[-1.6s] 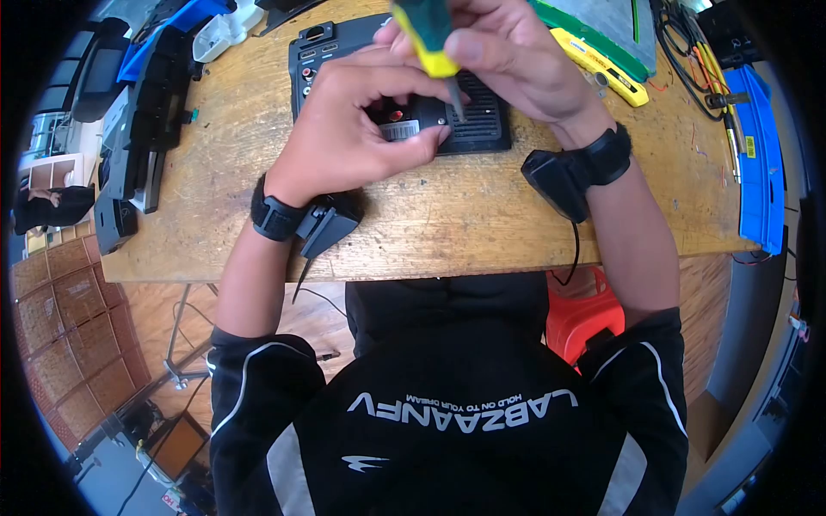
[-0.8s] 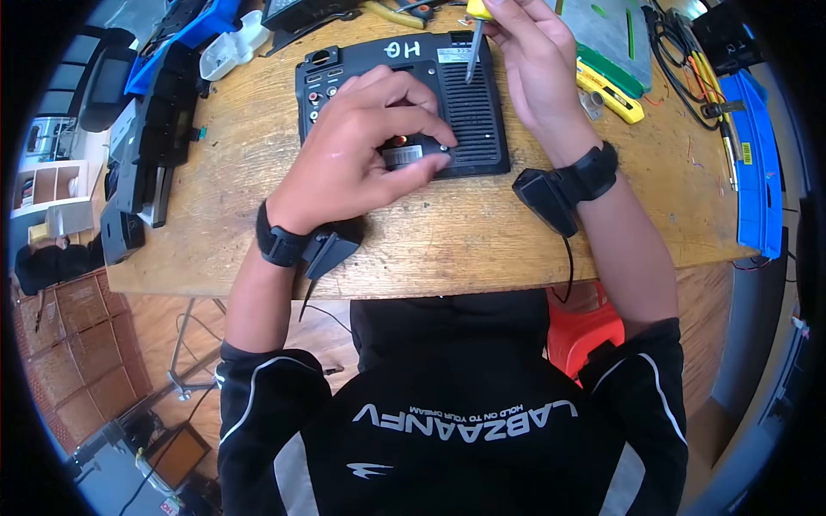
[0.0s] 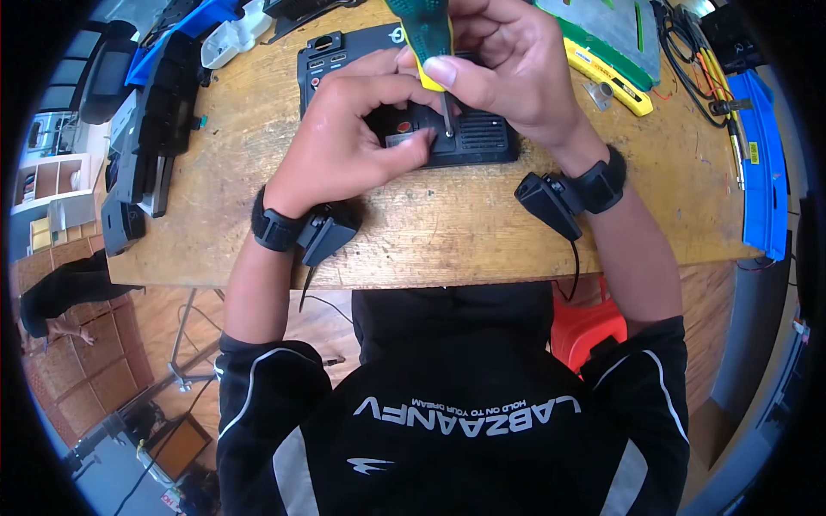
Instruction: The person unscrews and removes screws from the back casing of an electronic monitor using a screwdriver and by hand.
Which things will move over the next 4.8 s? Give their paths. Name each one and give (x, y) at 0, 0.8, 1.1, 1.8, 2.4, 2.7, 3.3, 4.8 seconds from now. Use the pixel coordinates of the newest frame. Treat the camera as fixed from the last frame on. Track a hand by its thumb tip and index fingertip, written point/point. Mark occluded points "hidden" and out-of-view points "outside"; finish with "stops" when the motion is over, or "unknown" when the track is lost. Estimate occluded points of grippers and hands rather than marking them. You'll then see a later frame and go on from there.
green and yellow screwdriver: (431, 64) (457, 58) (442, 77) (427, 67) outside outside outside outside
left hand: (432, 142)/(432, 111) (442, 129)/(440, 104) (439, 133)/(427, 107) (445, 136)/(430, 112) (446, 141)/(438, 124) (450, 133)/(431, 116) (255, 77)/(254, 72) (258, 85)/(257, 77)
right hand: (437, 70)/(421, 17) (464, 107)/(403, 32) (448, 112)/(382, 36) (441, 103)/(409, 52) outside outside outside (408, 21)/outside

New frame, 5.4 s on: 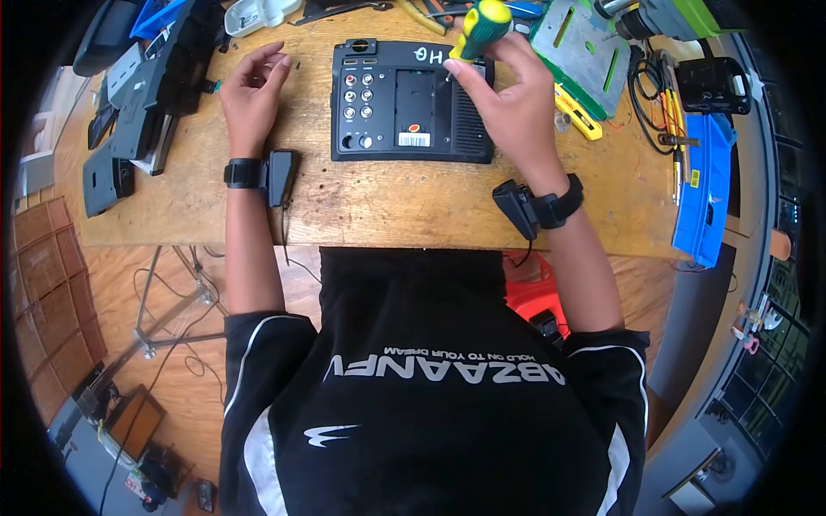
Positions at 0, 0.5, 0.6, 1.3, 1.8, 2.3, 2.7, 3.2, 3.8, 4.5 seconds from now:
green and yellow screwdriver: (470, 41) (484, 43) (486, 42) (476, 50) (472, 53) (489, 62) (479, 41) (483, 42) (481, 37) (475, 43)
left hand: (286, 60)/(282, 46) (445, 58)/(447, 39) (452, 58)/(457, 39) (449, 74)/(450, 61) (450, 73)/(447, 66) (454, 72)/(452, 65) (459, 68)/(460, 57) (460, 71)/(459, 53) (456, 69)/(453, 58) (452, 73)/(451, 57)
right hand: (448, 68)/(464, 49) (476, 59)/(484, 28) (471, 58)/(479, 34) (455, 64)/(474, 43) (455, 67)/(465, 51) (452, 63)/(475, 44) (468, 60)/(472, 41) (464, 58)/(475, 43) (457, 52)/(473, 33) (448, 57)/(468, 32)

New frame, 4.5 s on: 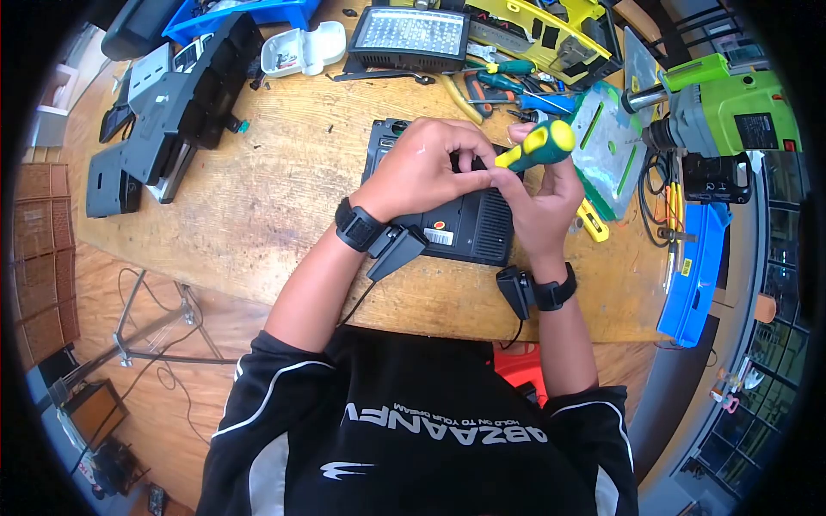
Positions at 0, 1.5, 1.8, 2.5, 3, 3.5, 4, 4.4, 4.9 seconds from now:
green and yellow screwdriver: (519, 156) (600, 196) (609, 233) (497, 137) (482, 135) (435, 130) (441, 127) stops
small metal screw: hidden (489, 180) (495, 166) (331, 118) hidden hidden hidden hidden hidden
left hand: (488, 179)/(489, 160) (481, 184)/(484, 172) (484, 166)/(477, 155) (325, 121)/(323, 113) (356, 116)/(356, 102) (413, 166)/(423, 145) (422, 157)/(421, 141) (430, 166)/(429, 142) (421, 158)/(422, 139)
right hand: (490, 167)/(514, 142) (608, 198)/(609, 174) (617, 236)/(615, 212) (479, 142)/(511, 123) (463, 138)/(494, 119) (423, 154)/(440, 115) (419, 155)/(437, 119) (443, 145)/(438, 117) (422, 153)/(429, 122)

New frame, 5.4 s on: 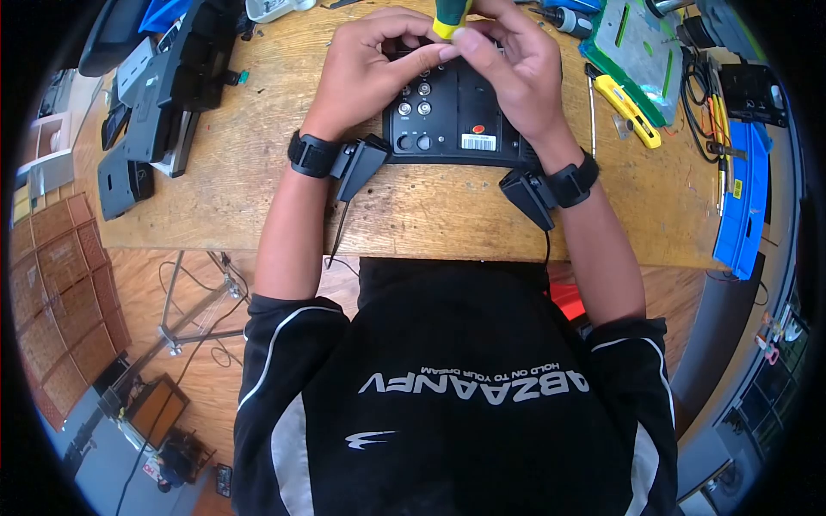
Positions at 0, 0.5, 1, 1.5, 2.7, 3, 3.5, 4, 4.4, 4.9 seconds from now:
green and yellow screwdriver: (448, 18) (458, 17) (459, 17) (458, 19) (494, 8) outside outside (486, 5) (488, 93) (481, 101)
small metal screw: hidden hidden hidden hidden (453, 65) (349, 5) (324, 39) hidden hidden hidden
left hand: (438, 57)/(430, 39) (447, 53)/(446, 33) (445, 52)/(446, 32) (439, 55)/(434, 40) (442, 72)/(443, 55) (338, 10)/(339, 5) (311, 39)/(312, 30) (306, 17)/(314, 57) (409, 48)/(378, 75) (412, 52)/(382, 77)
right hand: (441, 40)/(444, 8) (445, 46)/(447, 14) (448, 42)/(449, 9) (444, 41)/(446, 11) (507, 4)/outside (523, 8)/outside (518, 10)/outside (484, 15)/(474, 9) (461, 116)/(466, 87) (451, 128)/(458, 94)

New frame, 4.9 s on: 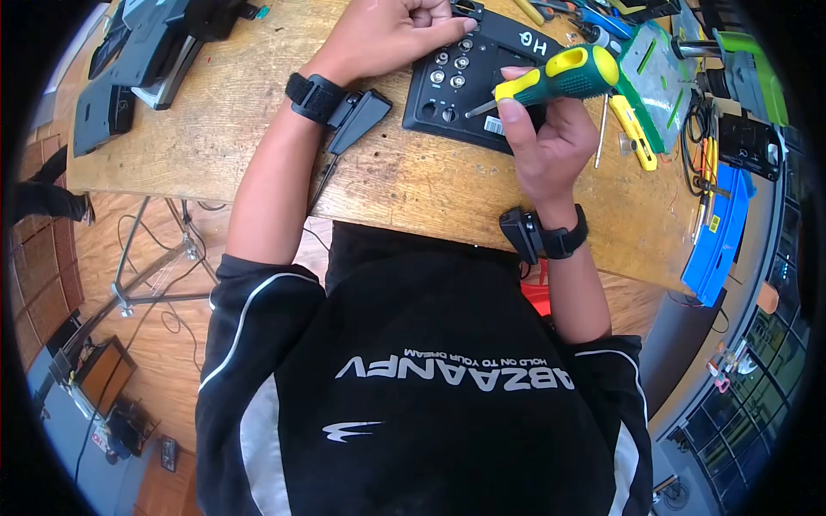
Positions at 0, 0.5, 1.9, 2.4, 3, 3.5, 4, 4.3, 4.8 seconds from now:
green and yellow screwdriver: (529, 88) (519, 91) (530, 94) (527, 95) (528, 93) (520, 94) (526, 89) (529, 92) (549, 89)
left hand: (465, 25)/(427, 40) (464, 84)/(482, 74) (479, 119)/(484, 99) (483, 117)/(491, 98) (491, 120)/(496, 102) (482, 110)/(489, 97) (477, 114)/(486, 98) (483, 121)/(492, 94) (455, 115)/(475, 103)
right hand: (494, 105)/(507, 75) (506, 111)/(489, 71) (497, 113)/(507, 66) (494, 112)/(505, 67) (496, 114)/(507, 64) (494, 113)/(505, 64) (500, 110)/(508, 63) (507, 109)/(508, 67) (525, 94)/(523, 66)

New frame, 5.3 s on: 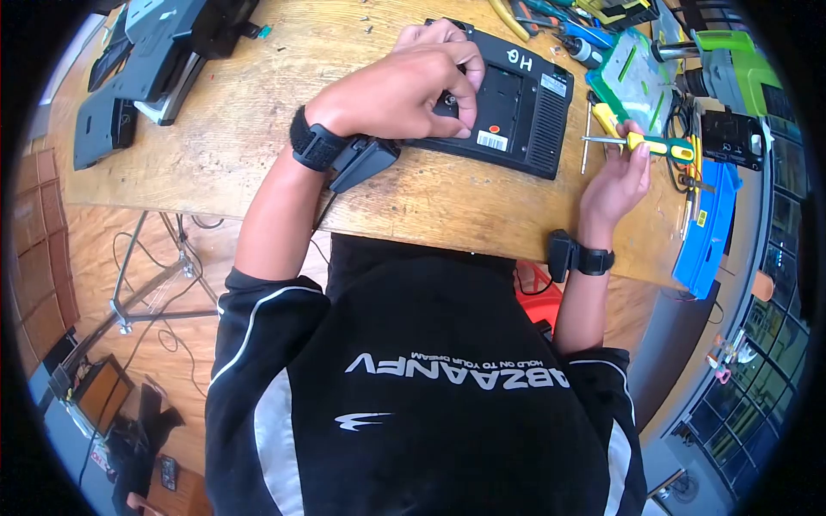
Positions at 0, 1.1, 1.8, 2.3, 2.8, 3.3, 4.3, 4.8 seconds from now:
green and yellow screwdriver: (643, 143) (625, 141) (626, 141) (623, 139) stops
small metal screw: (469, 132) (473, 135) (436, 29) (360, 9) hidden hidden hidden hidden
left hand: (455, 124)/(461, 120) (460, 136)/(463, 122) (425, 31)/(422, 20) (358, 9)/(343, 4) (372, 12)/(357, 7) (370, 34)/(360, 24) (477, 71)/(484, 56) (471, 67)/(476, 53)
right hand: (647, 147)/(631, 122) (619, 141)/(609, 126) stops

